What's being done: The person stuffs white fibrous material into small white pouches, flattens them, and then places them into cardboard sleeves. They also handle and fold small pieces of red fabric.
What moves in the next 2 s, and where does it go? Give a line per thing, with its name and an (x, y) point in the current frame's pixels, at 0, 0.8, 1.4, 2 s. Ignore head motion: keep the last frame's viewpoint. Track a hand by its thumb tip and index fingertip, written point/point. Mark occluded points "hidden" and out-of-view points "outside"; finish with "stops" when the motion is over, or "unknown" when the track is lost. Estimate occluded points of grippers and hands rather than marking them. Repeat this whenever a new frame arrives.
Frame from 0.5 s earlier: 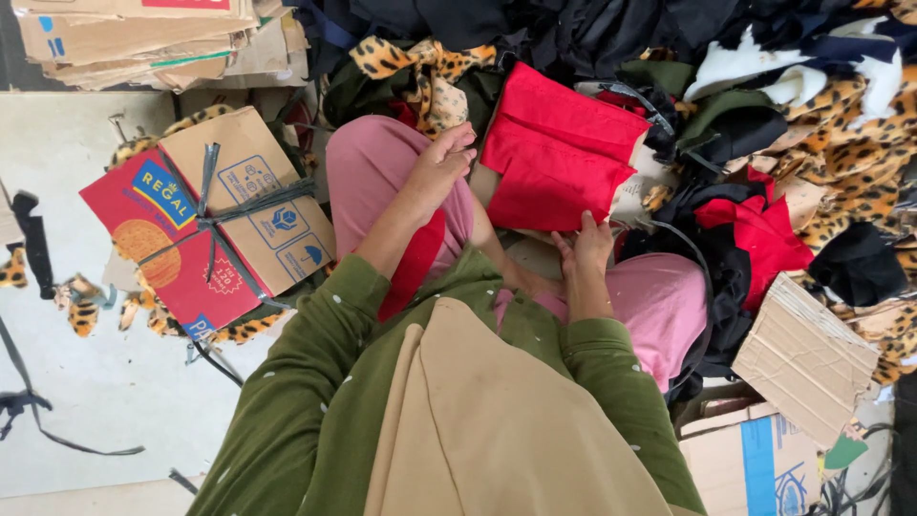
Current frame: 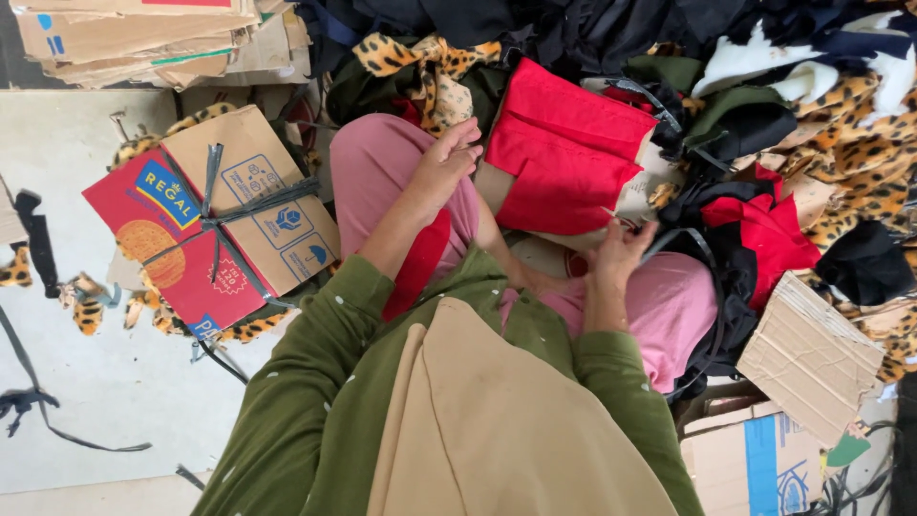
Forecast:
small red fabric scrap: (420, 261) (399, 251) (516, 156) (519, 129)
left hand: (473, 156)/(474, 120) (430, 112)/(430, 79) (530, 155)/(534, 108) (467, 134)/(464, 105)
right hand: (612, 218)/(648, 222) (428, 218)/(440, 214) (512, 159)/(509, 140) (552, 126)/(555, 122)

